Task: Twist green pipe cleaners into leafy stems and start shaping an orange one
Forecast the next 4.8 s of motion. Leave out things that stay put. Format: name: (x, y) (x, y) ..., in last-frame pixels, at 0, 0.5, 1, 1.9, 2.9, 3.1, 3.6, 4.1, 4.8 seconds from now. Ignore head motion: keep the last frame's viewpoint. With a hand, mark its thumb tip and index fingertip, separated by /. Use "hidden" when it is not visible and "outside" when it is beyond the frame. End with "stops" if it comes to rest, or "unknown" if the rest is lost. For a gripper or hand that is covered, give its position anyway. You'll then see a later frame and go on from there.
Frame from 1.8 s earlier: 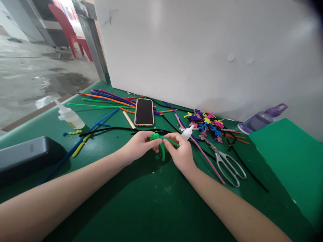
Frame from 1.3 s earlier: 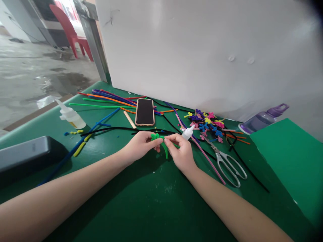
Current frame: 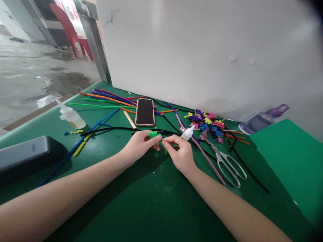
right hand: (164, 142)/(162, 144) (166, 142)/(163, 143) (165, 142)/(163, 142) (164, 143)/(164, 152) (166, 142)/(163, 144) (165, 141)/(161, 145) (163, 144)/(162, 152) (162, 143)/(161, 148) (164, 145)/(161, 147)

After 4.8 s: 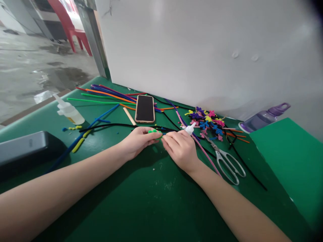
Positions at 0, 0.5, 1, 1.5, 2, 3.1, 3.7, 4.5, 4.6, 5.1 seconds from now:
left hand: (162, 135)/(160, 137) (162, 134)/(167, 129) (163, 135)/(161, 137) (163, 135)/(157, 142) (162, 133)/(158, 141) (164, 139)/(163, 139) (164, 136)/(164, 134) (164, 142)/(169, 136) (163, 142)/(167, 138) (162, 139)/(162, 137)
right hand: (164, 142)/(161, 144) (166, 135)/(165, 142) (163, 139)/(162, 145) (161, 142)/(160, 146) (162, 141)/(160, 145) stops

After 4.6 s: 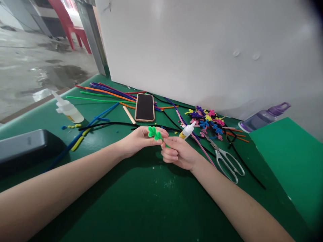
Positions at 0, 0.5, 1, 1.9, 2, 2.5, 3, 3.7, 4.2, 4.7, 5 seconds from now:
green pipe cleaner leafy stem: (158, 136) (158, 133) (157, 129) (155, 133) (155, 132) (154, 128) (159, 128) (152, 128) (154, 128) (158, 127) (156, 125)
left hand: (163, 141)/(167, 137) (162, 138)/(162, 136) (161, 133)/(159, 134) (162, 139)/(164, 138) (162, 137)/(164, 137) (160, 131)/(160, 134) (163, 134)/(170, 134) (162, 130)/(171, 130) (162, 130)/(173, 130) (164, 135)/(175, 135) (163, 133)/(171, 133)
right hand: (164, 139)/(164, 148) (163, 138)/(162, 145) (162, 138)/(163, 145) (164, 141)/(161, 148) (163, 141)/(160, 147) (160, 139)/(156, 144) (164, 136)/(163, 143) (159, 140)/(158, 149) (161, 139)/(160, 147) (165, 137)/(165, 146) (161, 138)/(159, 147)

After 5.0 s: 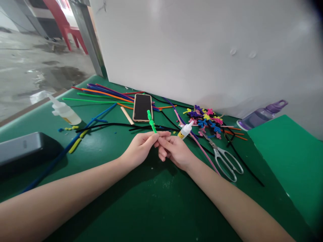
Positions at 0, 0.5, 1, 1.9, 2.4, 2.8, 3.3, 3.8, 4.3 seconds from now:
left hand: (160, 133)/(169, 133) (160, 133)/(169, 135) (160, 137)/(165, 136) (162, 135)/(158, 141) (159, 131)/(169, 131) (161, 134)/(173, 136) (161, 132)/(169, 135) (162, 133)/(169, 136) (154, 125)/(164, 128)
right hand: (159, 138)/(156, 147) (160, 141)/(161, 149) (164, 139)/(164, 148) (162, 142)/(165, 150) (161, 137)/(161, 147) (159, 141)/(158, 152) stops

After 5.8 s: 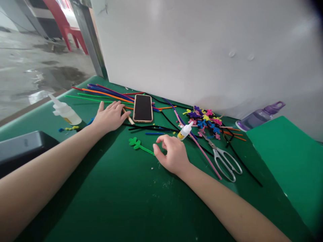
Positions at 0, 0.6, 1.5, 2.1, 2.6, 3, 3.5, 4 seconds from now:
long green pipe cleaner: (91, 99) (98, 109) (84, 87) (98, 110) (100, 111) (97, 109) (93, 81) (145, 106)
left hand: (129, 112)/(126, 105) (128, 111)/(125, 109) (127, 112)/(124, 102) (126, 112)/(124, 105) (125, 112)/(123, 104) (125, 113)/(122, 104) (125, 112)/(121, 97) (131, 117)/(142, 111)

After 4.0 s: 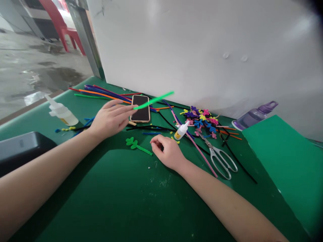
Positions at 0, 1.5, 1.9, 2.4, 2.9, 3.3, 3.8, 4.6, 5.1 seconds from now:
long green pipe cleaner: (141, 106) (157, 149) (159, 145) (158, 147) (154, 155) (152, 138) (160, 138) (156, 144) (155, 143)
left hand: (128, 117)/(139, 111) (133, 116)/(139, 113) (145, 144)/(146, 139) (141, 126)/(146, 125) (160, 138)/(164, 131) (154, 134)/(159, 137) (158, 143)/(158, 124) (153, 150)/(151, 134) (156, 149)/(157, 153)
right hand: (154, 145)/(152, 145) (162, 142)/(169, 156) (165, 136)/(165, 151) (164, 137)/(169, 154) (161, 137)/(163, 153) (153, 149)/(151, 147) (156, 141)/(152, 140) (159, 139)/(150, 146) (157, 138)/(146, 141)

